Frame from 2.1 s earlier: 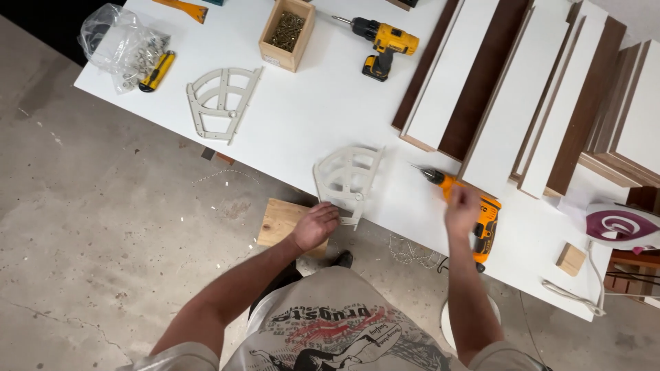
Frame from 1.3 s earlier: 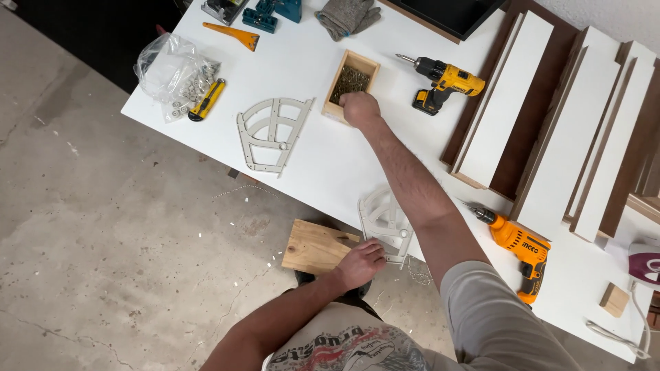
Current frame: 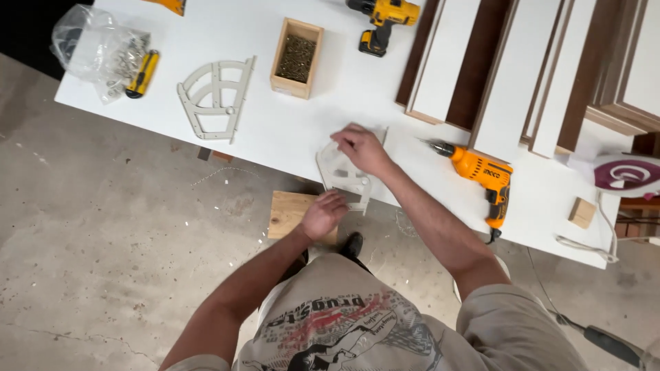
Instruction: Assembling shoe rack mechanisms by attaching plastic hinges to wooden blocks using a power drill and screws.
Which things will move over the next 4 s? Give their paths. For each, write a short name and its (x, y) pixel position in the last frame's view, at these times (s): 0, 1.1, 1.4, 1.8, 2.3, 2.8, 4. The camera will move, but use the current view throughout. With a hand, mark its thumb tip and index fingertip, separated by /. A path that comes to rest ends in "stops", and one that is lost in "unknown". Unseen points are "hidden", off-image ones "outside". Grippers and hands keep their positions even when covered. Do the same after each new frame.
white plastic fan-shaped hinge: (344, 174) (354, 158) (352, 158) (354, 156) (355, 158) (349, 155) (347, 161)
right hand: (341, 136)/(335, 133) (354, 199)/(359, 202) (350, 199)/(358, 202) (350, 195)/(361, 205) (379, 153)/(381, 171) (376, 100)/(376, 108) (315, 68)/(315, 70)

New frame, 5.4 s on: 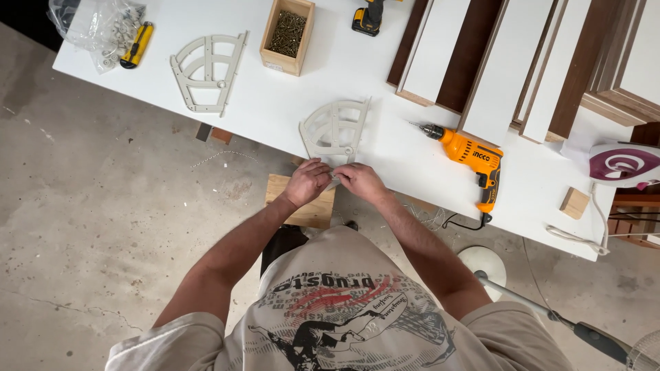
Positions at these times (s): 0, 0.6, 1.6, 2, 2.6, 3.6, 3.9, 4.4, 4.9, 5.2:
yellow cordless drill: (371, 12) (371, 12) (371, 12) outside (426, 82) (359, 161) (359, 160) (355, 160) stops
right hand: (338, 174)/(335, 172) (336, 177)/(342, 177) (361, 91)/(366, 87) (362, 4)/(374, 0) (396, 97)/(400, 113) (364, 181)/(378, 169) (363, 180)/(377, 168) (361, 180)/(373, 168) (363, 175)/(372, 166) (362, 174)/(371, 166)

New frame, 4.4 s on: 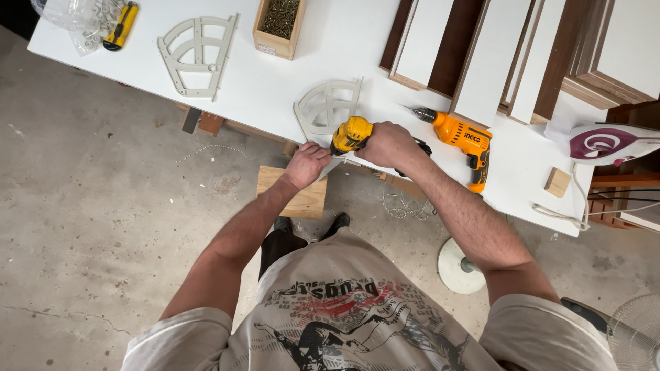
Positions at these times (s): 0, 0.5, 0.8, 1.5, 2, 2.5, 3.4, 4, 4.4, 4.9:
white plastic fan-shaped hinge: (329, 110) (329, 111) (330, 111) (329, 114) (329, 116) (334, 120) (330, 117) (321, 125) (300, 114) outside
yellow cordless drill: (354, 135) (351, 134) (350, 133) (350, 139) (349, 140) (348, 145) (392, 151) (444, 143) stops
long white laminated board: (330, 167) (331, 167) (332, 167) hidden hidden hidden (335, 169) (332, 165) (347, 175) (199, 184)
left hand: (330, 158)/(329, 159) (330, 158)/(330, 159) (331, 159)/(330, 160) (331, 164)/(330, 164) (331, 164)/(330, 164) (331, 165)/(330, 165) (332, 160)/(329, 160) (329, 171)/(330, 163) (337, 176)/(336, 171) outside
right hand: (359, 156)/(370, 145) (360, 151)/(368, 143) (360, 150)/(368, 143) (360, 158)/(367, 150) (363, 157)/(367, 151) (366, 159)/(366, 156) (383, 161)/(394, 148) (426, 141)/(431, 139) (406, 191)/(409, 188) (356, 204)/(356, 200)

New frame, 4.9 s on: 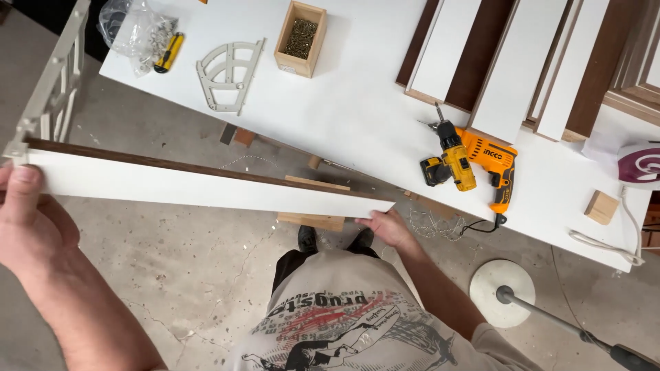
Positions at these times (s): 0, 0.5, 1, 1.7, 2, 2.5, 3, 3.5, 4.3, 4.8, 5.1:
white plastic fan-shaped hinge: (57, 77) (244, 186) (316, 188) stops
white plastic fan-shaped hinge: (229, 75) (229, 75) (229, 75) (229, 75) (229, 75) (229, 75) (220, 86) (276, 100) (323, 173) (319, 177) (318, 182)
long white laminated board: (206, 188) (274, 215) (314, 220) (325, 208) (325, 209) (324, 209) (317, 208) (314, 152) hidden hidden hidden
left hand: (39, 169)/(24, 171) (240, 225)/(239, 227) (311, 227)/(311, 214) (318, 215)/(323, 201) (319, 219)/(320, 201) (241, 129)/(238, 116) (231, 124)/(230, 123) (303, 146)/(290, 138) (314, 207)/(311, 207) (322, 216)/(316, 211) (321, 216)/(316, 211)
right hand: (361, 217)/(362, 212) (316, 229)/(324, 221) (323, 231)/(325, 223) (331, 212)/(328, 199) (332, 216)/(329, 202) (334, 218)/(331, 201) (356, 207)/(350, 192) (323, 147)/(322, 141) (350, 202)/(350, 198) (344, 206)/(344, 201) (342, 205)/(343, 202)

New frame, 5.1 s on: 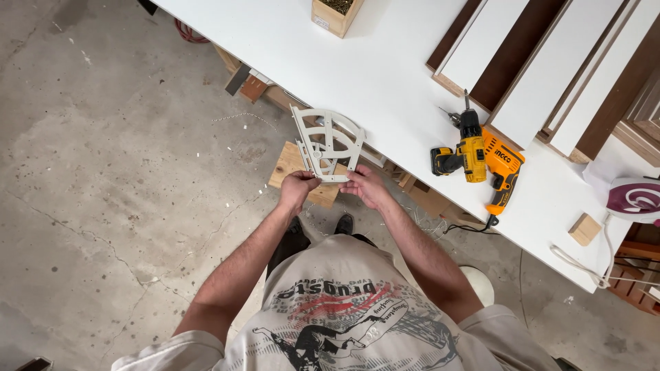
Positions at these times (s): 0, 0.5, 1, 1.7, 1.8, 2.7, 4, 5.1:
white plastic fan-shaped hinge: (328, 143) (328, 137) (328, 140) (331, 137) (331, 136) (330, 135) (332, 135) (346, 134)
yellow cordless drill: (468, 154) (468, 154) (468, 154) (468, 154) (468, 154) (468, 154) (468, 154) (441, 112)
left hand: (322, 180)/(317, 174) (325, 186)/(324, 171) (325, 183)/(326, 177) (328, 178)/(326, 181) (327, 178)/(326, 181) (325, 174)/(315, 178) (328, 178)/(328, 178) (332, 178)/(331, 180)
right hand: (347, 172)/(348, 170) (344, 170)/(345, 171) (344, 173)/(346, 174) (345, 171)/(346, 171) (343, 171)/(345, 170) (343, 171)/(347, 168) (336, 171)/(343, 170) (417, 127)/(436, 122)

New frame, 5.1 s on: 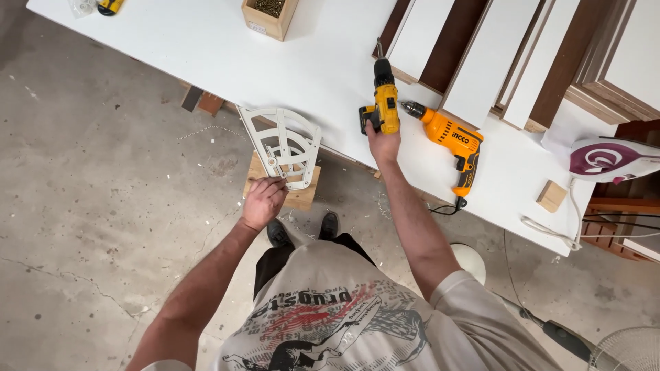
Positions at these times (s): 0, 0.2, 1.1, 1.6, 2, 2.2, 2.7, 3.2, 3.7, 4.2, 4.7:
orange corded drill: (453, 135) (453, 135) (440, 174) (459, 200) (327, 198) (296, 191) (286, 187) (283, 184) (277, 182) (275, 182) (266, 186)
right hand: (367, 122)/(386, 114) (409, 142)/(422, 132) (452, 195)/(435, 199) (481, 241)/(484, 227) (375, 223)/(387, 201) (346, 204)/(357, 186) (333, 196)/(344, 182) (327, 192)/(340, 180) (321, 191)/(337, 178) (320, 194)/(334, 180) (309, 195)/(326, 184)

